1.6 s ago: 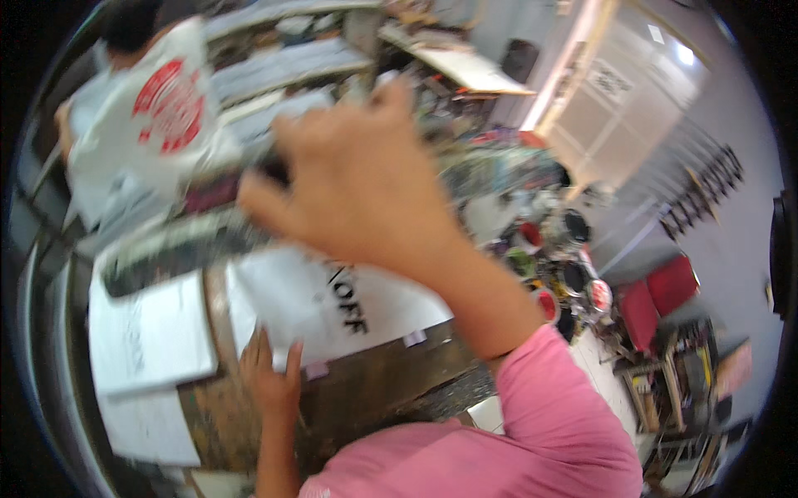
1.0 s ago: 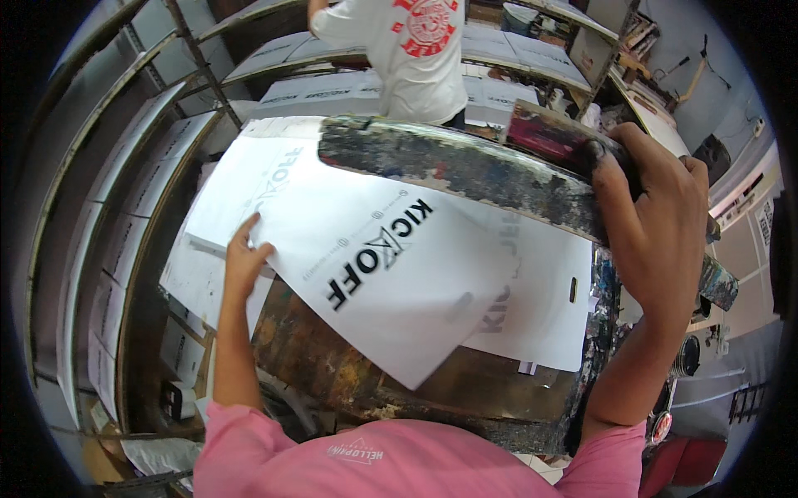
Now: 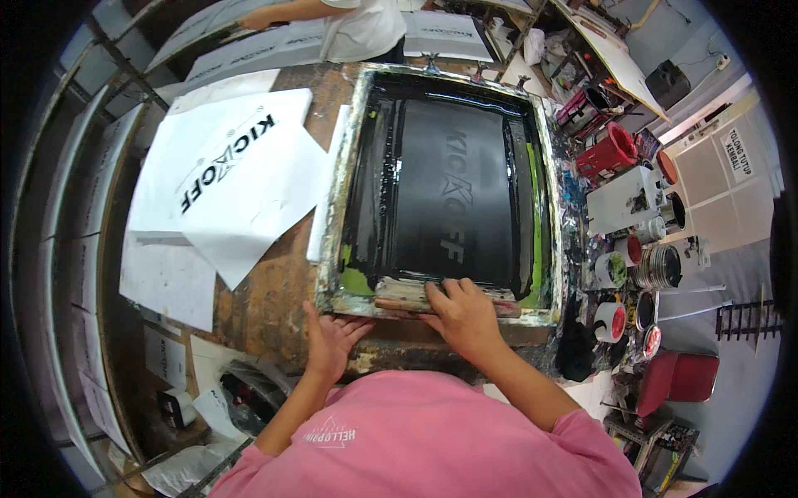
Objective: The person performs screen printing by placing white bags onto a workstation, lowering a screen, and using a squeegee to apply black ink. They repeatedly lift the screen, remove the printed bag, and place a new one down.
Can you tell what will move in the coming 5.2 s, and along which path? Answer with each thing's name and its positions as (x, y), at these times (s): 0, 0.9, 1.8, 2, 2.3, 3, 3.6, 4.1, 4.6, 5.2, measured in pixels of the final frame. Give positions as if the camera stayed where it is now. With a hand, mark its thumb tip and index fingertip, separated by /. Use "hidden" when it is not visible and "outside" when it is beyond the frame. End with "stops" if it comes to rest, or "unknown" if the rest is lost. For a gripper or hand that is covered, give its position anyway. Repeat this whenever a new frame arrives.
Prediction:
ink-stained screen printing frame: (443, 195) (430, 199) (413, 115) (418, 47) (403, 58) (432, 133) (438, 195) (435, 198) (447, 208) (398, 118)
wooden squeegee: (443, 299) (459, 233) (502, 53) (499, 35) (494, 4) (505, 110) (456, 101) (455, 240) (464, 290) (487, 65)
white KICKOFF bag: (428, 215) (428, 215) (428, 215) (443, 195) (413, 191) (244, 166) stops
left hand: (301, 299)/(350, 298) (311, 307)/(357, 293) (399, 285)/(354, 236) (403, 231)/(372, 195) (296, 212)/(273, 187) (303, 212)/(278, 150) (300, 301)/(343, 294) (301, 300)/(339, 293) (294, 296)/(336, 280) (406, 288)/(358, 237)
right hand: (430, 310)/(434, 283) (454, 237)/(466, 225) (530, 67)/(558, 63) outside/(561, 39) outside/(551, 19) (526, 117)/(561, 67) (442, 106)/(440, 92) (441, 252)/(444, 228) (446, 303)/(460, 281) (534, 84)/(548, 56)

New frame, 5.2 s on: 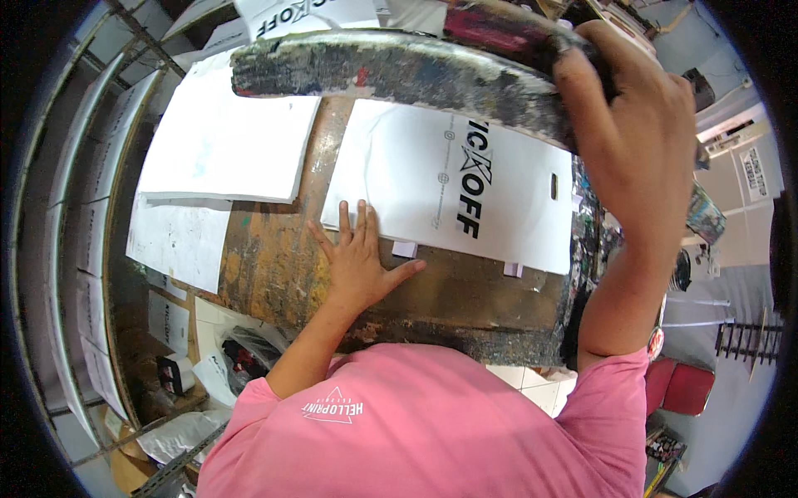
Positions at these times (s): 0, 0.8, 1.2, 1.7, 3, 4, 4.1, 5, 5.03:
ink-stained screen printing frame: (430, 77) (428, 54) (466, 90) (457, 168) (428, 129) (420, 19) (425, 26) (462, 166) (463, 164)
wooden squeegee: (524, 35) (542, 17) (558, 82) (463, 263) (513, 131) outside outside (478, 104) (479, 94)
white KICKOFF bag: (451, 181) (330, 189) (273, 121) (260, 120) (260, 120) (260, 120) (260, 120) hidden hidden
white KICKOFF bag: hidden (467, 189) (467, 189) (467, 189) (467, 189) (373, 170) (348, 171) (251, 151) (251, 151)
left hand: (418, 259)/(374, 204) (199, 169)/(188, 141) (231, 127)/(219, 106) (320, 269)/(370, 268) (397, 251)/(370, 184) (232, 160)/(233, 139) (202, 151)/(205, 135) (302, 259)/(357, 259) (303, 260)/(357, 260)
right hand: (569, 57)/(582, 35) (584, 32)/(595, 25) (566, 106)/(602, 50) (452, 274)/(454, 245) (535, 156)/(555, 117) outside (589, 8)/outside (477, 116)/(473, 96) (476, 104)/(472, 86)

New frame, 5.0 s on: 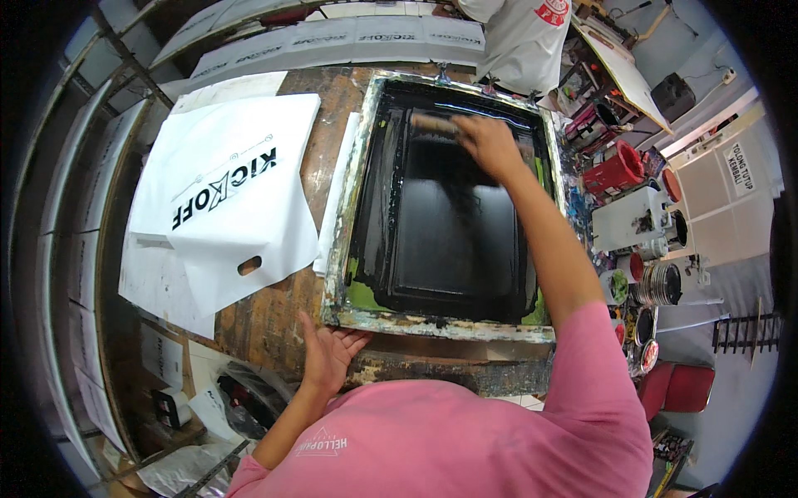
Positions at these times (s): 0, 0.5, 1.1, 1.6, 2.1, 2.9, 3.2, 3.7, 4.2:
ink-stained screen printing frame: (449, 205) (446, 211) (449, 224) (406, 176) (539, 114) (419, 93) (444, 118) (394, 114) (460, 218)
wooden squeegee: (461, 129) (459, 186) (457, 305) (487, 133) (498, 105) (518, 57) (506, 149) (484, 249) (470, 300)
white KICKOFF bag: (482, 207) (482, 207) (482, 207) (482, 207) (454, 224) (266, 191) (261, 205) stops
left hand: (297, 311)/(349, 306) (292, 318)/(343, 313) (300, 311)/(345, 298) (387, 293)/(350, 247) (377, 204)/(359, 177) (234, 196)/(212, 173) (464, 284)/(468, 252) (470, 283)/(469, 249) (271, 313)/(350, 300)
right hand: (459, 140)/(454, 122) (441, 194)/(446, 177) (444, 316)/(458, 295) (535, 168)/(557, 123) (569, 44)/(573, 39) (549, 63)/(569, 85) (555, 38)/(577, 98) (547, 48)/(562, 104) (450, 309)/(462, 289)

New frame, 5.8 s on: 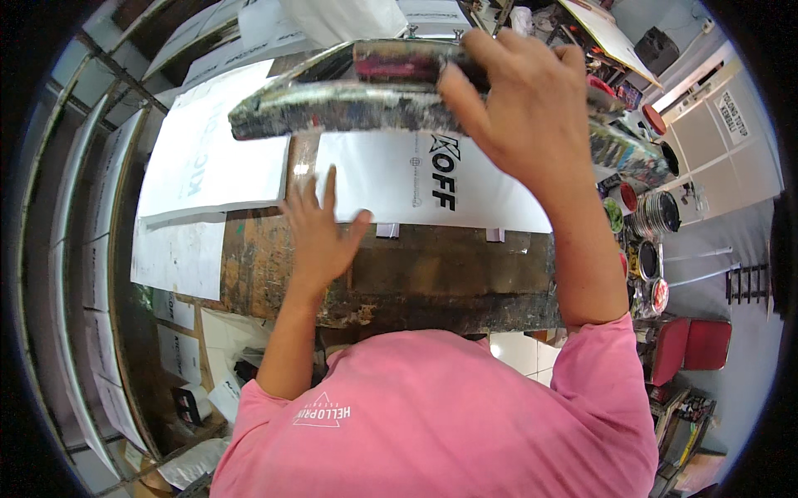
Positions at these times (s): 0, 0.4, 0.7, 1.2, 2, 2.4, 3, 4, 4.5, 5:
ink-stained screen printing frame: (418, 106) (372, 6) (367, 16) (362, 36) (432, 149) (424, 159) (414, 168) (371, 74) (356, 2) (358, 18)
wooden squeegee: (443, 65) (443, 38) (443, 21) outside (445, 147) (430, 74) (437, 207) (434, 30) (426, 1) outside
white KICKOFF bag: (430, 178) (423, 144) (409, 142) (273, 163) (244, 136) (244, 136) hidden hidden hidden hidden
white KICKOFF bag: hidden hidden hidden (415, 156) (415, 156) (415, 156) (415, 156) (415, 156) (431, 131) (303, 173)
left hand: (365, 239)/(340, 191) (392, 189)/(356, 162) (307, 173)/(290, 154) (175, 186)/(164, 166) (299, 248)/(343, 242) (306, 259)/(340, 254) (297, 248)/(345, 233) (386, 246)/(347, 201) (353, 153)/(338, 132) (191, 184)/(182, 164)
right hand: (449, 75)/(477, 55) outside outside outside (443, 158)/(435, 136) (423, 80)/(417, 65) (433, 213)/(435, 194) (445, 41)/(478, 18) outside outside

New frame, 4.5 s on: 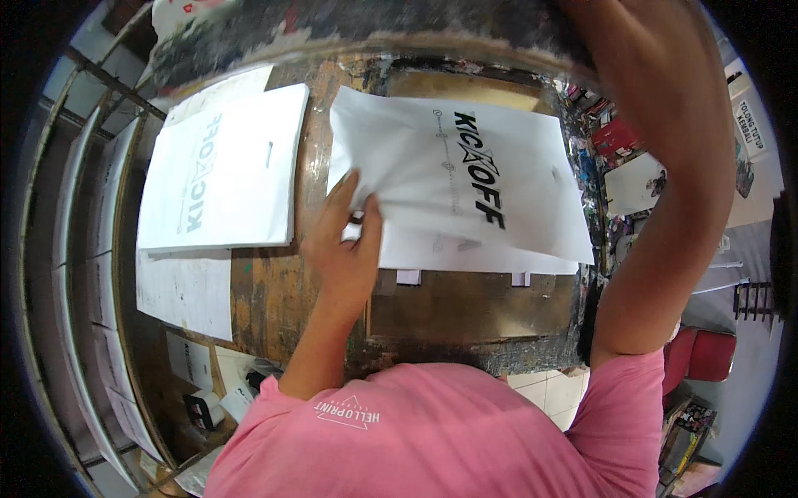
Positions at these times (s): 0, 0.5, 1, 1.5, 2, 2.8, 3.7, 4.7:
ink-stained screen printing frame: (380, 31) (383, 55) (464, 188) (457, 189) (457, 190) (410, 132) (424, 106) (451, 179)
wooden squeegee: (491, 36) outside (486, 273) (460, 191) (459, 176) (512, 74) (524, 41) (459, 88)
white KICKOFF bag: (461, 174) (311, 200) (234, 166) (234, 166) (234, 166) (234, 166) hidden hidden
white KICKOFF bag: (461, 251) (461, 251) (461, 251) (461, 251) (461, 251) (461, 251) (316, 208) (255, 194)
left hand: (371, 202)/(352, 174) (190, 217)/(178, 193) (287, 308)/(361, 284) (309, 315)/(361, 304) (308, 309)/(358, 294) (409, 287)/(363, 240) (192, 233)/(176, 209) (337, 306)/(369, 301)
right hand: outside outside (469, 285)/(479, 265) (443, 206)/(448, 186) (445, 183)/(460, 178) (552, 96)/(573, 55) (555, 53)/(576, 16) (446, 90)/(451, 80)

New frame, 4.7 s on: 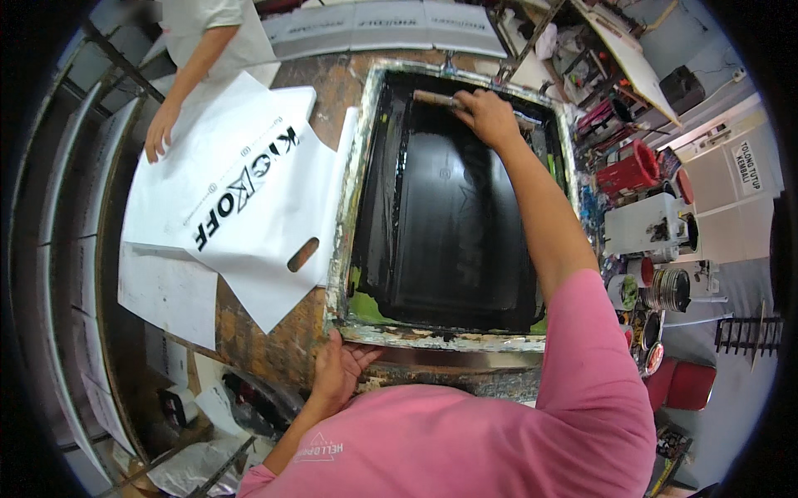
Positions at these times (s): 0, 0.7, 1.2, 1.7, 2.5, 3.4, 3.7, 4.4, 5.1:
ink-stained screen printing frame: (455, 205) (460, 213) (454, 236) (436, 62) (455, 141) (462, 210) (456, 212) (485, 227) (481, 188)
wooden squeegee: (471, 110) (466, 309) (519, 236) (570, 20) (571, 93) (461, 307) (469, 173) (482, 323) (577, 125)
white KICKOFF bag: (515, 302) (515, 302) (515, 302) (452, 220) (287, 226) (228, 209) stops
left hand: (328, 327)/(360, 322) (321, 322)/(363, 310) (308, 393)/(358, 281) (414, 307)/(378, 259) (158, 228)/(148, 207) (303, 329)/(353, 320) (300, 334)/(348, 324) (294, 335)/(345, 327) (408, 315)/(357, 264)
right hand: (457, 111)/(463, 100) (449, 319)/(463, 300) (523, 263)/(565, 244) (651, 39)/(640, 43) (607, 127)/(629, 102) (444, 323)/(448, 296) (449, 181)/(458, 164) (458, 334)/(472, 305) (635, 159)/(634, 112)

